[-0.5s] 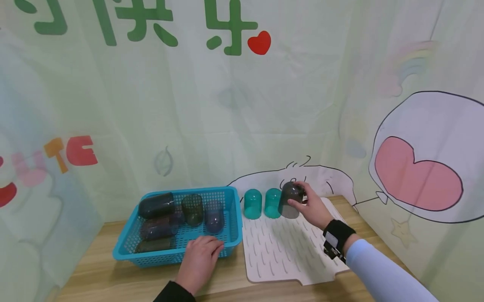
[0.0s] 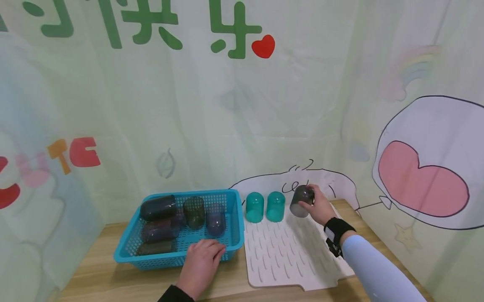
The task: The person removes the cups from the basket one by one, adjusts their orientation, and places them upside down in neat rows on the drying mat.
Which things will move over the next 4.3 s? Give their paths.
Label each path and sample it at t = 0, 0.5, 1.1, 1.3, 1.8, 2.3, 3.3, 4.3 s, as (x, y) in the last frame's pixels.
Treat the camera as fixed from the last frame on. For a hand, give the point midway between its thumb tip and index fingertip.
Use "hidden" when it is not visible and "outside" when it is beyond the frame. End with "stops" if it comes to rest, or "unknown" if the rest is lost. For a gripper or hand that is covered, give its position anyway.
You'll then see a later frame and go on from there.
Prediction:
right hand: (294, 193) (289, 195) (285, 198) (286, 198) (286, 199) (287, 201) (274, 260) (274, 275)

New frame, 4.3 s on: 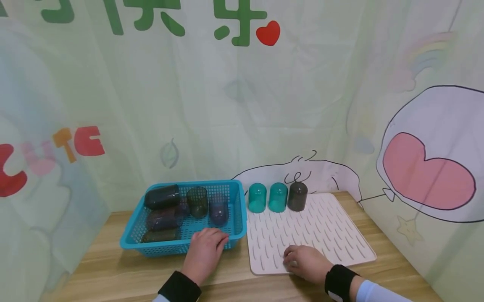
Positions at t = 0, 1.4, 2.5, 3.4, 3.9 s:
left hand: (221, 236) (212, 207) (218, 209) (213, 201) (213, 201)

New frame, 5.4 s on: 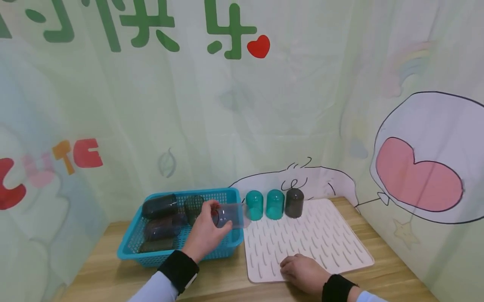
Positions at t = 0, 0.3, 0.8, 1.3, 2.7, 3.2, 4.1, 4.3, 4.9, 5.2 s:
pink translucent cup: (231, 216) (241, 224) (250, 234) (252, 240) (253, 241) (263, 238) (300, 203) (309, 198) (316, 198) (314, 199)
left hand: (217, 211) (225, 217) (234, 224) (236, 228) (241, 227) (228, 234) (221, 244) stops
right hand: (273, 272) (273, 272) (273, 272) (273, 268) (239, 246) (248, 238) (288, 193) (296, 189) (307, 189) (307, 191)

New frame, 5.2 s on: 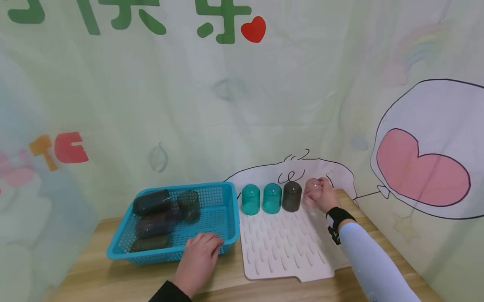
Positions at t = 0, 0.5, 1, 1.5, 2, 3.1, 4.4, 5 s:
left hand: (216, 243) (216, 244) (216, 243) (215, 243) (215, 240) (214, 240) (142, 202) (143, 199)

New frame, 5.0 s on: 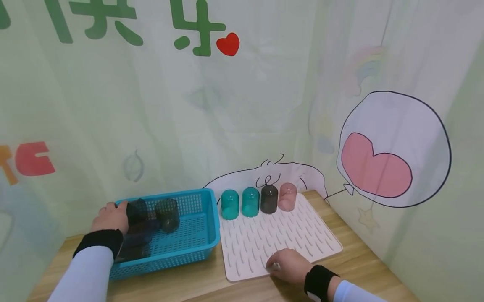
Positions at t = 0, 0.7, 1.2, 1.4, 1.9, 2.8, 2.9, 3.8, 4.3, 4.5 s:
smoky gray translucent cup: (131, 212) (132, 212) (128, 209) (130, 206) (140, 206) (183, 219) (188, 221) (224, 237) (229, 245) (230, 246)
left hand: (118, 209) (120, 207) (116, 207) (118, 208) (133, 206) (174, 214) (180, 216) (212, 229) (214, 234) (215, 234)

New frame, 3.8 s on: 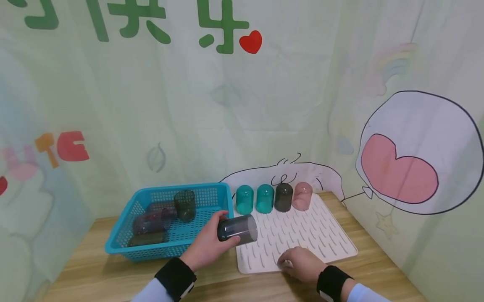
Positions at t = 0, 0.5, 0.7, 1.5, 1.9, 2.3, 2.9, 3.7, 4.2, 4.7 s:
smoky gray translucent cup: (237, 230) (242, 237) (242, 239) (242, 240) (243, 240) (249, 234) (253, 208) (246, 216) stops
left hand: (226, 221) (228, 226) (228, 226) (229, 226) (231, 228) (218, 233) (198, 241) stops
right hand: (271, 265) (271, 265) (269, 258) (224, 247) (226, 249) (234, 233) (243, 199) (238, 207) stops

